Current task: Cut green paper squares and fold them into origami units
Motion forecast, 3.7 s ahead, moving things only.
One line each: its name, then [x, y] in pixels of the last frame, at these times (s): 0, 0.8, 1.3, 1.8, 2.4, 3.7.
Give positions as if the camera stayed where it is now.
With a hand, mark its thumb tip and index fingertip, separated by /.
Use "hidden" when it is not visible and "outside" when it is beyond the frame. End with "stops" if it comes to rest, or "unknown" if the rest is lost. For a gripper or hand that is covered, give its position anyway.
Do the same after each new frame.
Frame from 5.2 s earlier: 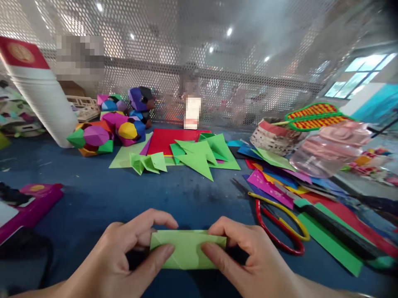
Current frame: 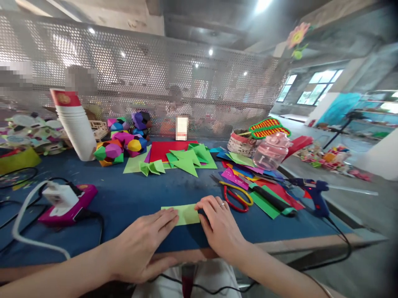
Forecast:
light green paper square: [183, 214] [180, 211] [180, 210] [186, 208] [177, 190] [183, 198]
left hand: [171, 255]/[182, 220] [159, 262]/[174, 217] [168, 224]/[170, 224] [169, 211]/[184, 208] [174, 184]/[172, 185] [171, 212]/[182, 211]
right hand: [205, 214]/[195, 212] [191, 234]/[179, 224] [190, 230]/[179, 223] [192, 212]/[185, 208] [184, 188]/[186, 190] [230, 188]/[226, 181]

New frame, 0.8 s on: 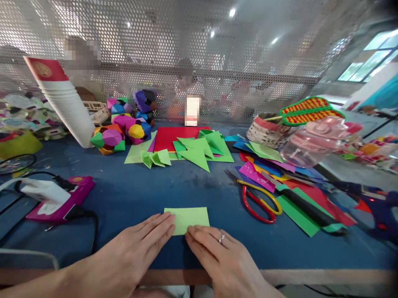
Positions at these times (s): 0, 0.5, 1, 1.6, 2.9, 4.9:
light green paper square: [186, 220] [187, 220] [194, 216] [183, 192] [191, 204] [187, 205]
scissors with red and yellow handles: [256, 195] [256, 195] [256, 195] [256, 195] [256, 195] [218, 195]
left hand: [158, 282]/[178, 230] [170, 241]/[173, 237] [173, 219]/[191, 216] [180, 184]/[178, 183] [175, 222]/[188, 221] [175, 220]/[177, 225]
right hand: [200, 254]/[184, 237] [198, 252]/[184, 237] [201, 223]/[193, 216] [193, 190]/[195, 191] [252, 193]/[247, 181] [207, 188]/[208, 185]

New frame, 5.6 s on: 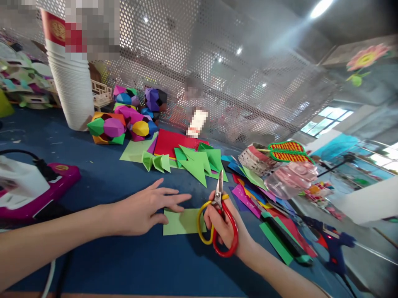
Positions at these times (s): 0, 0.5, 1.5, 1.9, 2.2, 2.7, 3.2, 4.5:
light green paper square: [183, 222] [177, 222] [174, 223] [184, 223] [185, 222] [187, 220] [179, 226] [185, 209]
scissors with red and yellow handles: [218, 215] [203, 217] [199, 218] [226, 218] [239, 216] [251, 221] stops
left hand: [165, 216]/[192, 199] [168, 218]/[185, 186] [166, 210]/[186, 188] [166, 210]/[186, 191] [166, 210]/[187, 191] [168, 211]/[189, 190] [180, 200]/[184, 186] [170, 210]/[185, 185]
right hand: [207, 204]/[209, 201] [193, 206]/[193, 203] [188, 208]/[191, 203] [216, 206]/[217, 204] [226, 211]/[228, 206] [214, 221]/[209, 205] [195, 212]/[193, 215] [203, 219]/[198, 221]

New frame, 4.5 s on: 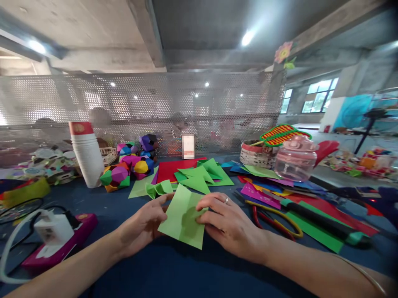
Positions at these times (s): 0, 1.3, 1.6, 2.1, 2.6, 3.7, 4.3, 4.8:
light green paper square: [185, 216] [186, 216] [185, 221] [185, 226] [191, 227] [190, 227] stops
left hand: [170, 220]/[182, 196] [178, 231]/[185, 197] [181, 234]/[185, 199] [182, 238]/[181, 194] [186, 265]/[203, 264] [185, 259]/[202, 256] [192, 272]/[203, 268] [196, 275]/[207, 267]
right hand: [204, 221]/[200, 224] [206, 226]/[195, 232] [201, 237]/[194, 239] [199, 240]/[201, 248] [204, 242]/[207, 250] [196, 240]/[208, 239] [196, 239]/[208, 239] [193, 234]/[208, 239]

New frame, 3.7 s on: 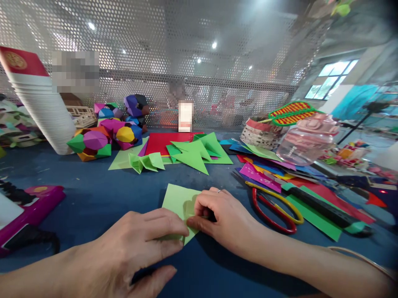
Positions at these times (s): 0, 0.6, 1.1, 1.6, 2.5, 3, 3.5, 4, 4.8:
light green paper square: [181, 209] [181, 207] [180, 206] [181, 207] [185, 212] [184, 216] [187, 215] [189, 213] [190, 212]
left hand: [172, 253]/[194, 249] [181, 274]/[195, 265] [186, 276]/[200, 264] [186, 276]/[202, 261] [180, 279]/[195, 266] [147, 241]/[187, 236] [167, 225]/[181, 236] [188, 226]/[181, 234] [186, 222]/[183, 224]
right hand: [187, 221]/[201, 221] [186, 221]/[201, 221] [184, 216]/[200, 221] [184, 218]/[200, 219] [195, 211]/[202, 205] [205, 211]/[197, 219] [213, 232]/[190, 250] [213, 240]/[188, 254] [213, 240]/[191, 255]

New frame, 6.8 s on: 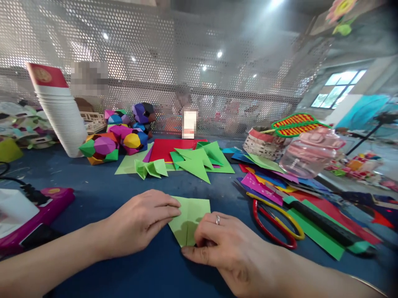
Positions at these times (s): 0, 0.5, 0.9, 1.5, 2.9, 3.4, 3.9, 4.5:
light green paper square: [188, 219] [196, 221] [193, 221] [180, 216] [180, 218] [184, 236] [192, 228] [192, 222]
scissors with red and yellow handles: [270, 213] [270, 213] [263, 209] [200, 225] [189, 221] [162, 215] [156, 206] [155, 188]
left hand: [169, 216]/[184, 214] [173, 241]/[199, 233] [175, 253]/[196, 243] [170, 265]/[187, 268] [168, 218]/[169, 234] [164, 211]/[166, 224] [150, 205]/[166, 213] [146, 202]/[166, 210]
right hand: [205, 256]/[184, 259] [239, 213]/[224, 197] [269, 222]/[255, 199] [196, 206]/[195, 205] [186, 218]/[186, 213] [156, 220]/[161, 218] [150, 209]/[154, 207] [152, 194]/[155, 192]

